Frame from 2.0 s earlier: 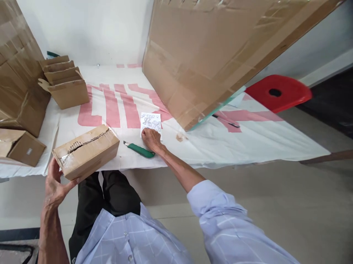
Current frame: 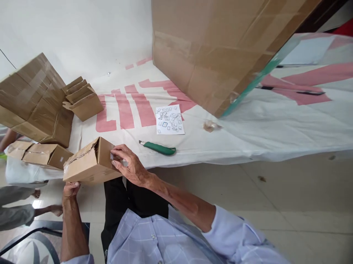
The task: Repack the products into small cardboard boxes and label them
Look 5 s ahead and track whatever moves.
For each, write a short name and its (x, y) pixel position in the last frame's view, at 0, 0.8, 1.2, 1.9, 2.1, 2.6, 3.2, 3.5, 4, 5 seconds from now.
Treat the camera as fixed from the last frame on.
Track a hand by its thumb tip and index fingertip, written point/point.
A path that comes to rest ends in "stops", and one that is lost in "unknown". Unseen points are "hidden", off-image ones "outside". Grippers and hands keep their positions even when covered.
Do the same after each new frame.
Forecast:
right hand: (113, 161)/(107, 154) (111, 162)/(108, 158) (111, 164)/(110, 160) (113, 165)/(113, 160) (113, 164)/(112, 161) (113, 158)/(115, 161) (114, 157)/(115, 162) (115, 157)/(116, 162) (113, 158)/(112, 162) (112, 159)/(114, 159)

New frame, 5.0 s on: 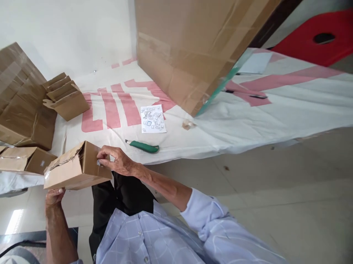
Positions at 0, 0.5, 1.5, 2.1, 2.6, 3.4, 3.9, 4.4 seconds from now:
small brown cardboard box: (77, 166) (77, 166) hidden (82, 167) (94, 165) (95, 167) (96, 169) (95, 171)
green utility knife: (143, 147) (143, 147) (143, 147) (143, 147) (143, 147) (143, 147) (142, 149) (133, 134)
white sheet with stickers: (153, 119) (153, 119) (153, 119) (153, 119) (146, 121) (142, 132) stops
right hand: (98, 162)/(100, 161) (106, 155)/(109, 158) (151, 127)/(150, 131) (150, 130)/(149, 131) (139, 129)/(139, 132) (128, 154)/(126, 152) (142, 157)/(141, 154) (127, 143)/(130, 143)

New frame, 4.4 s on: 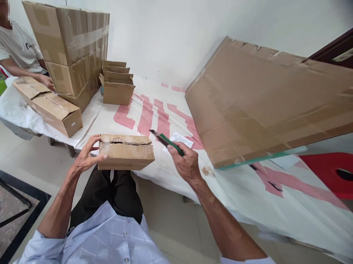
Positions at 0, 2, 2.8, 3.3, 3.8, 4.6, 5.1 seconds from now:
small brown cardboard box: (126, 152) (131, 147) (128, 139) stops
green utility knife: (168, 143) (175, 137) (162, 164) stops
left hand: (108, 155)/(106, 141) (113, 158)/(108, 133) (113, 147)/(106, 123) unknown
right hand: (167, 147)/(166, 148) (169, 138)/(173, 139) (118, 193)/(118, 196) (115, 191)/(113, 195) (115, 185)/(113, 190) (132, 175)/(128, 180) (133, 179)/(131, 181)

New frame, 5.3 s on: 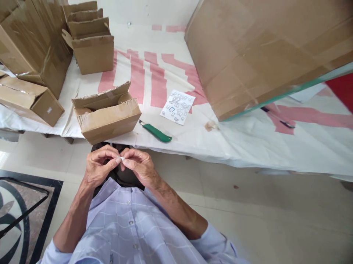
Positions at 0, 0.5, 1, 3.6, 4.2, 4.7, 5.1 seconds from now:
left hand: (123, 159)/(120, 163) (118, 163)/(129, 166) (125, 159)/(121, 158) (90, 124)/(75, 109) (73, 106)/(75, 107) (89, 124)/(80, 106) (96, 128)/(81, 104)
right hand: (123, 161)/(124, 162) (125, 159)/(125, 166) (124, 158)/(126, 164) (169, 111)/(167, 115) (176, 88)/(170, 89) (118, 121)/(116, 118) (127, 135)/(116, 129)

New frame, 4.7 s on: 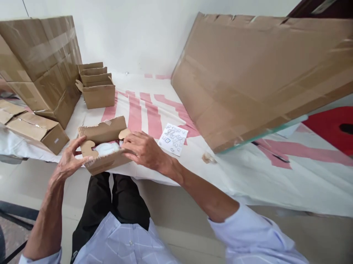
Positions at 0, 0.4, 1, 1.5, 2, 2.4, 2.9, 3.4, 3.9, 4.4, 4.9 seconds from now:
small white label with backing: hidden hidden hidden (116, 150) (142, 162) (165, 168) (174, 164) (173, 161) (174, 162) (173, 165) (175, 165)
left hand: (94, 157)/(88, 138) (101, 159)/(88, 136) (108, 155)/(121, 147) (112, 149)/(120, 150) (139, 160)/(151, 159) (173, 171)/(169, 170) (177, 164)/(169, 166) (176, 161)/(167, 165) (179, 161)/(169, 164) (174, 167)/(169, 167) (176, 165)/(170, 168)
right hand: (121, 154)/(120, 151) (129, 168)/(119, 162) (128, 164)/(121, 160) (129, 157)/(122, 156) (147, 163)/(142, 168) (167, 170)/(163, 173) (178, 163)/(173, 168) (177, 159)/(173, 165) (182, 161)/(177, 168) (178, 164)/(179, 170) (178, 164)/(178, 172)

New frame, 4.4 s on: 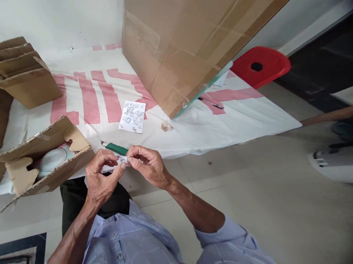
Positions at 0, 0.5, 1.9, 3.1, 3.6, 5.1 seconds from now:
small white label with backing: (123, 161) (123, 161) (123, 159) (119, 157) (120, 156) (124, 153)
left hand: (124, 163)/(119, 165) (123, 162)/(120, 167) (123, 161)/(120, 169) (119, 157)/(117, 163) (122, 156)/(119, 162) (124, 156)/(122, 162)
right hand: (126, 159)/(130, 164) (125, 160)/(130, 166) (124, 158)/(129, 162) (141, 130)/(141, 132) (141, 128)/(139, 131) (125, 155)/(126, 156)

